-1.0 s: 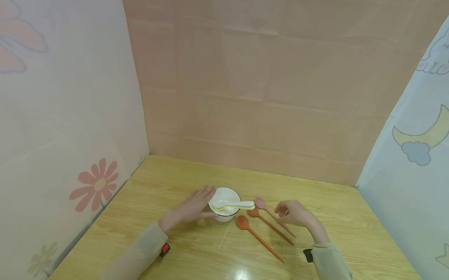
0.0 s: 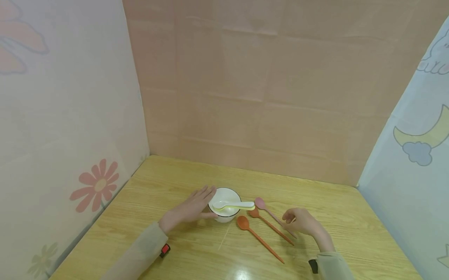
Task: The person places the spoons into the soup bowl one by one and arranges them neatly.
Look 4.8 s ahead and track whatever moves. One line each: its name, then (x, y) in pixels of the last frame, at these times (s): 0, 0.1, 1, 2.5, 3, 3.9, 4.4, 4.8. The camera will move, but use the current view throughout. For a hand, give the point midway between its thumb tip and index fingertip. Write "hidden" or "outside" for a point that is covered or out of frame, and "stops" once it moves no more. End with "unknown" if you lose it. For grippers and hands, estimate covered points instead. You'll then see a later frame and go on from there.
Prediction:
pink long-handled spoon: (274, 217) (274, 217) (274, 217) (275, 217) (276, 216) (276, 199) (271, 195) (266, 192)
right hand: (288, 228) (288, 228) (290, 230) (289, 229) (291, 227) (293, 208) (288, 203) (283, 199)

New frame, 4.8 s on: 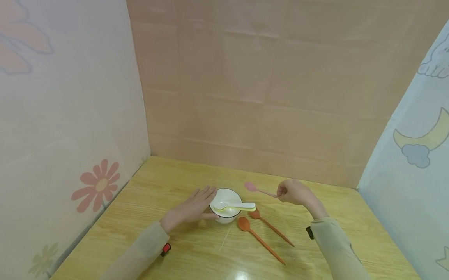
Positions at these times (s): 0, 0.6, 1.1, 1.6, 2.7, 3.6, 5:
pink long-handled spoon: (267, 193) (260, 191) (256, 192) (250, 193) (243, 197) (239, 199) (238, 199)
right hand: (285, 200) (276, 198) (274, 197) (269, 196) (260, 198) (255, 199) (256, 196)

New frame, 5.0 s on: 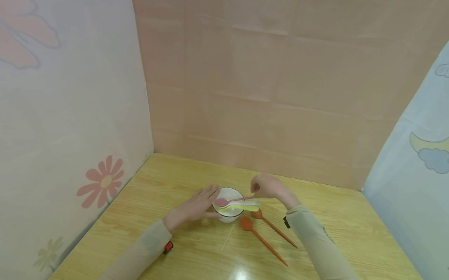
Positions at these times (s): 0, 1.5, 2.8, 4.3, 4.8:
right hand: (258, 197) (277, 207) (285, 229) (283, 238) (283, 237)

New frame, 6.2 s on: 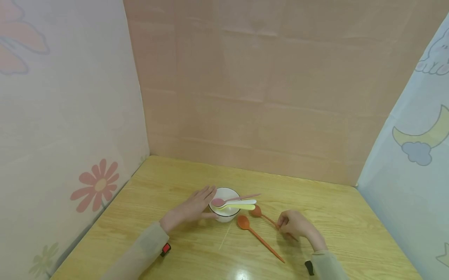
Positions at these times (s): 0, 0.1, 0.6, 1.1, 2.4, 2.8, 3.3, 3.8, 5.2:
reddish-brown long-handled spoon: (273, 223) (274, 222) (278, 218) (281, 211) (278, 196) (272, 192) (264, 190) (258, 191) (246, 195)
right hand: (285, 233) (286, 231) (290, 226) (292, 219) (289, 203) (284, 199) (276, 197) (270, 197) (260, 197)

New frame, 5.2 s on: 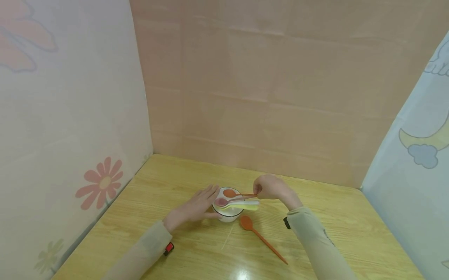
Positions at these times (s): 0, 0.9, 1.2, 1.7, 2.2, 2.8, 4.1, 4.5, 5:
reddish-brown long-handled spoon: (250, 195) (245, 198) (243, 198) (242, 199) stops
right hand: (264, 198) (258, 199) (257, 199) (254, 200) (251, 201) (259, 199) (277, 207) (280, 215) (282, 226)

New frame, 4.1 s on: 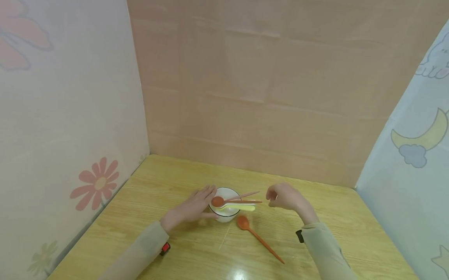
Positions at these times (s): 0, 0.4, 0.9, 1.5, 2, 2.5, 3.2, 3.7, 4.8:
orange long-handled spoon: (260, 240) (260, 240) (260, 240) (260, 240) (260, 240) (260, 240) (260, 238) (264, 237) (281, 226)
right hand: (273, 206) (275, 214) (278, 225) (279, 238) (272, 248) (270, 251) (270, 250) (273, 247) (292, 236)

